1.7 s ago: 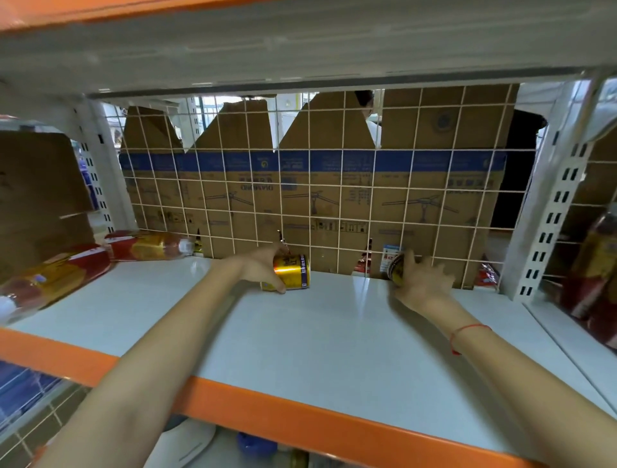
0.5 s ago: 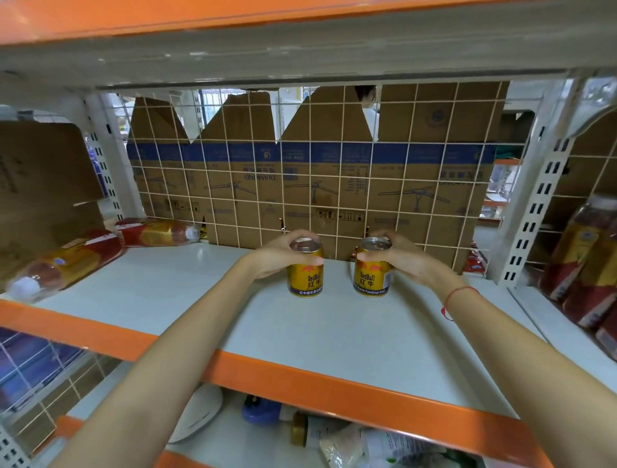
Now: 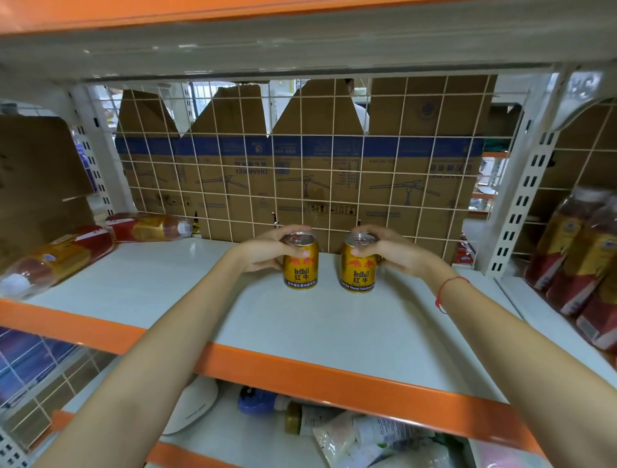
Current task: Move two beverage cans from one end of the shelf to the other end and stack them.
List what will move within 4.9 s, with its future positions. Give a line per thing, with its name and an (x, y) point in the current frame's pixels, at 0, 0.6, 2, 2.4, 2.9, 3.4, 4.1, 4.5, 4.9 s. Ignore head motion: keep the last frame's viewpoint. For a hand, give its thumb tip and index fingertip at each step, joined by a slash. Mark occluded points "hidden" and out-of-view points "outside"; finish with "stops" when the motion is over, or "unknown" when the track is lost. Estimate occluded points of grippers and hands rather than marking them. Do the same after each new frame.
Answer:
gold Red Bull can: (300, 262) (303, 262) (536, 399) outside hidden hidden outside outside outside
gold Red Bull can: (359, 262) (354, 265) outside hidden hidden hidden hidden outside outside
left hand: (308, 256)/(315, 232) (315, 273)/(311, 231) (595, 465)/(562, 310) unknown
right hand: (351, 253)/(348, 233) (339, 276)/(351, 233) outside unknown

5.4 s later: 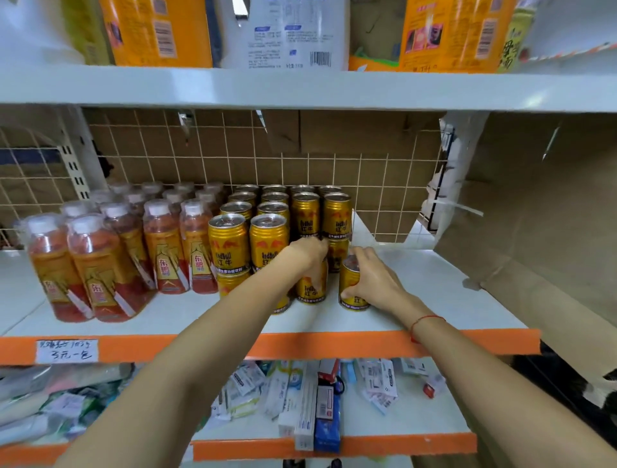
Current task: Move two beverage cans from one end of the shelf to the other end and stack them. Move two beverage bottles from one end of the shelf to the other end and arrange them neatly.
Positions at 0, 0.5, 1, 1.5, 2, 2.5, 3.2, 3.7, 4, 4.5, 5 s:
gold Red Bull can: (312, 280) (311, 278) (308, 270) (307, 269) (307, 269) (306, 269) (309, 271) (306, 268) (304, 265) (304, 265) hidden
gold Red Bull can: (353, 284) (356, 282) (352, 279) (349, 275) (339, 266) (336, 266) (337, 265) (338, 265) (338, 265) (338, 265) hidden
left hand: (319, 287)/(322, 245) (315, 272)/(325, 248) (311, 262)/(319, 242) (311, 261)/(319, 243) (310, 257)/(324, 239) (308, 260)/(308, 240) (309, 254)/(313, 240) (319, 269)/(330, 232) (298, 288)/(302, 244) (88, 359)/(78, 305) outside
right hand: (339, 295)/(349, 249) (351, 295)/(360, 256) (346, 290)/(356, 254) (343, 286)/(354, 251) (332, 276)/(346, 247) (328, 274)/(346, 247) (327, 275)/(344, 244) (351, 268)/(356, 236) (328, 288)/(326, 253) (154, 335)/(160, 280) outside

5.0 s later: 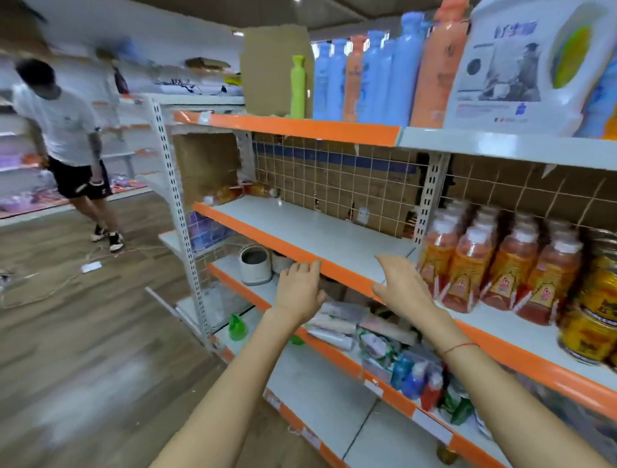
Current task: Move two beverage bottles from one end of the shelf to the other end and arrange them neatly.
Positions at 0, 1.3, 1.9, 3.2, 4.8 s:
left hand: (323, 284)/(318, 256) (224, 237)/(220, 226) (213, 212)/(214, 201) (224, 196)/(215, 189) (227, 185)/(242, 176)
right hand: (375, 282)/(376, 249) (262, 232)/(261, 222) (246, 210)/(250, 197) (260, 197)/(265, 187) (257, 201)/(269, 191)

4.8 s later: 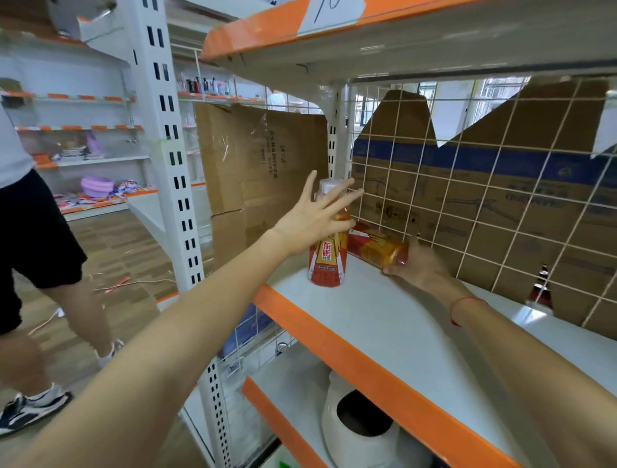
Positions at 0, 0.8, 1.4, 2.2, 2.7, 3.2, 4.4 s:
red drink bottle with yellow label: (329, 241) (331, 236) (331, 235) (331, 235) (336, 236) (381, 224) hidden
red drink bottle with yellow label: (377, 248) (402, 244) (400, 240) (398, 245) (418, 248) (503, 244) hidden
left hand: (315, 233)/(356, 214) (347, 245)/(313, 197) (348, 245)/(312, 200) (350, 262)/(315, 217) (357, 263)/(321, 218) (411, 261)/(359, 201) unknown
right hand: (379, 271)/(403, 247) (418, 234)/(398, 215) (379, 248)/(412, 220) (369, 272)/(417, 231) (390, 273)/(437, 237) (460, 276)/(529, 230) unknown

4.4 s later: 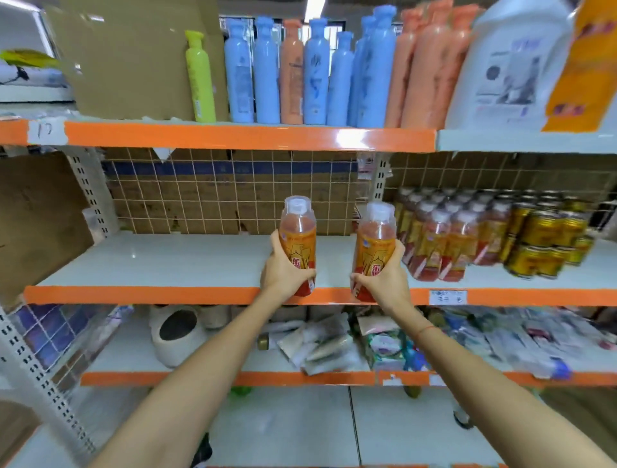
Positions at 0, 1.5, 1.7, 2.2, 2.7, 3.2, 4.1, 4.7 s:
red drink bottle with yellow label: (298, 246) (509, 240) (504, 246) (492, 249) (500, 248) (509, 248) (505, 250) (501, 246)
red drink bottle with yellow label: (374, 253) (566, 251) (563, 248) (549, 248) (539, 251) (523, 251) (532, 252) (532, 249)
left hand: (318, 270)/(283, 229) (529, 260)/(491, 228) (525, 264)/(485, 233) (508, 267)/(476, 239) (511, 256)/(483, 224) (507, 245)/(504, 211) (508, 251)/(507, 214) (505, 248)/(501, 209)
right hand: (351, 274)/(386, 241) (543, 268)/(584, 241) (543, 266)/(576, 237) (533, 267)/(560, 238) (525, 268)/(550, 239) (507, 267)/(535, 243) (527, 262)/(526, 213) (529, 257)/(524, 209)

